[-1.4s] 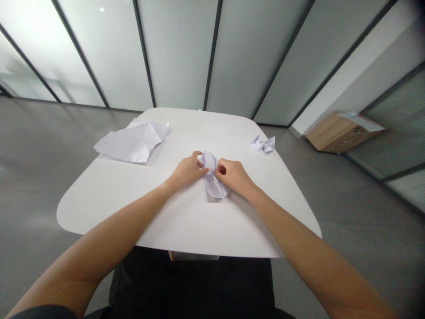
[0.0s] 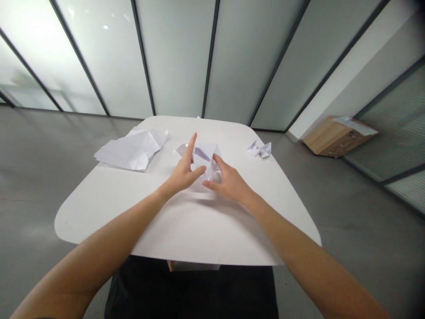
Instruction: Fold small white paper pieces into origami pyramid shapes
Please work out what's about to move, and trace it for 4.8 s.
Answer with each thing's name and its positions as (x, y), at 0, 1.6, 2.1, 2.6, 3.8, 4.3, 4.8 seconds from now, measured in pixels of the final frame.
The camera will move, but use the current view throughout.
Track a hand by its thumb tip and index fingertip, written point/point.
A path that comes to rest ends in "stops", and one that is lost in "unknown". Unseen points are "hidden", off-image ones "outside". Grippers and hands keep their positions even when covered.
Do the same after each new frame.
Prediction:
white origami paper: (203, 161) (207, 154) (206, 120) (137, 133) (135, 138) (133, 142) (133, 142)
white origami paper: (254, 149) (254, 149) (254, 149) (254, 149) (254, 149) (254, 149) (235, 150)
left hand: (207, 168)/(196, 135) (174, 142)/(177, 148) (197, 174)/(199, 175) unknown
right hand: (204, 180)/(212, 153) (239, 157)/(238, 160) (207, 108)/(210, 118) (125, 148)/(123, 150) (117, 162)/(115, 162) unknown

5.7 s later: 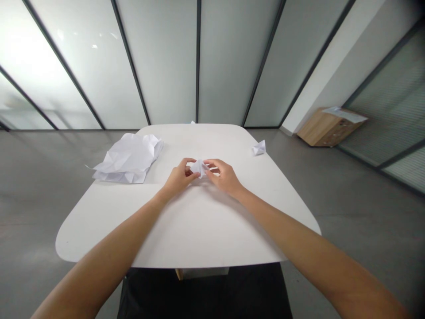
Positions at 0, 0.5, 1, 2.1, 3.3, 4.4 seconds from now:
left hand: (199, 174)/(196, 163) (199, 175)/(201, 163) (193, 173)/(203, 158) (198, 172)/(199, 162) (205, 178)/(204, 158) (198, 178)/(204, 161)
right hand: (207, 171)/(203, 162) (205, 166)/(200, 166) (201, 171)/(199, 167) (203, 172)/(200, 171) (201, 170)/(205, 161) (200, 174)/(202, 165)

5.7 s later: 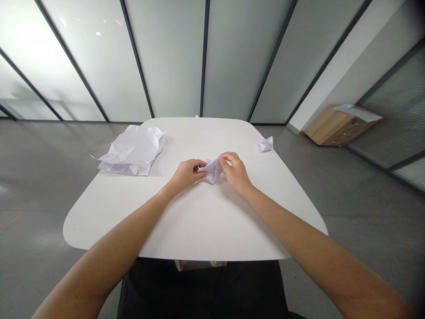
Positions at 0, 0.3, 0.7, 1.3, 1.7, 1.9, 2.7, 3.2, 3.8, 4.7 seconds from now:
white origami paper: (211, 171) (211, 164) (207, 162) (206, 160) (204, 161) (209, 162) (214, 166) (212, 165) (213, 165) (216, 165)
left hand: (205, 174)/(208, 168) (203, 164)/(202, 165) (202, 162)/(199, 154) (207, 168)/(203, 152) (202, 166)/(204, 157) (197, 166)/(206, 152) (208, 170)/(212, 155) (205, 167)/(212, 157) (206, 162)/(204, 163) (211, 167)/(206, 158)
right hand: (219, 157)/(218, 161) (227, 151)/(226, 156) (215, 161)/(215, 154) (215, 164)/(218, 155) (211, 167)/(213, 158) (216, 158)/(212, 160) (219, 158)/(216, 153) (218, 160)/(218, 162) (217, 160)/(218, 162) (230, 152)/(231, 154)

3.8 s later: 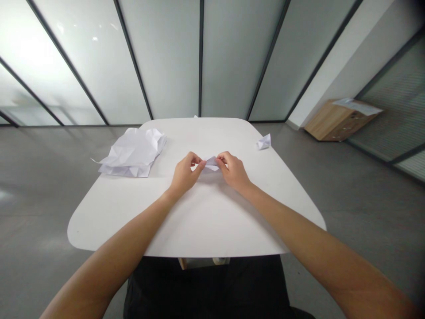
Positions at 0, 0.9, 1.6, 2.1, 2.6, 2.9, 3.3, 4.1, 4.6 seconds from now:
white origami paper: (211, 164) (214, 165) (208, 167) (209, 172) (201, 171) (197, 170) (210, 162) (201, 168) (209, 167)
left hand: (204, 161)/(203, 163) (210, 167)/(204, 158) (205, 169)/(206, 161) (196, 169)/(208, 154) unknown
right hand: (216, 159)/(216, 162) (228, 151)/(229, 153) (218, 158)/(219, 163) (216, 155)/(206, 161) (222, 151)/(209, 156) (216, 158)/(210, 154) (216, 169)/(213, 152) (210, 166)/(207, 161) (212, 164)/(211, 165)

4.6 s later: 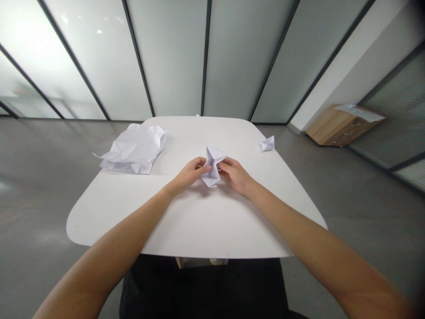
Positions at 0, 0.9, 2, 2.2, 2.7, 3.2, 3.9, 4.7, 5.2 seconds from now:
white origami paper: (212, 167) (214, 168) (216, 171) (214, 171) (212, 153) (207, 158) (155, 112) (133, 140) (131, 144)
left hand: (212, 165)/(212, 165) (208, 159)/(208, 163) (215, 167)/(211, 171) (213, 163)/(208, 167) (196, 150)/(194, 153) (181, 141)/(179, 145) (120, 101)/(122, 104) (123, 160)/(131, 154) (128, 174)/(133, 166)
right hand: (215, 164)/(214, 164) (220, 161)/(218, 163) (217, 162)/(215, 166) (219, 158)/(214, 165) (228, 150)/(230, 157) (239, 145)/(245, 155) (238, 148)/(237, 149) (229, 156)/(229, 157) (261, 145)/(260, 142)

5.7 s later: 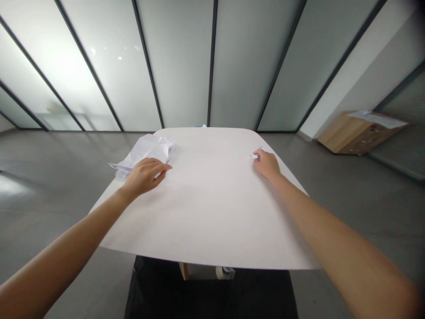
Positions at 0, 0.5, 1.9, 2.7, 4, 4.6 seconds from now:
white origami paper: (245, 161) (213, 172) (210, 173) (211, 174) (214, 176) (211, 171)
left hand: (164, 173)/(171, 170) (209, 178)/(212, 166) (205, 162)/(207, 166) (213, 173)/(209, 164) (210, 169)/(211, 171) (211, 171)/(208, 168)

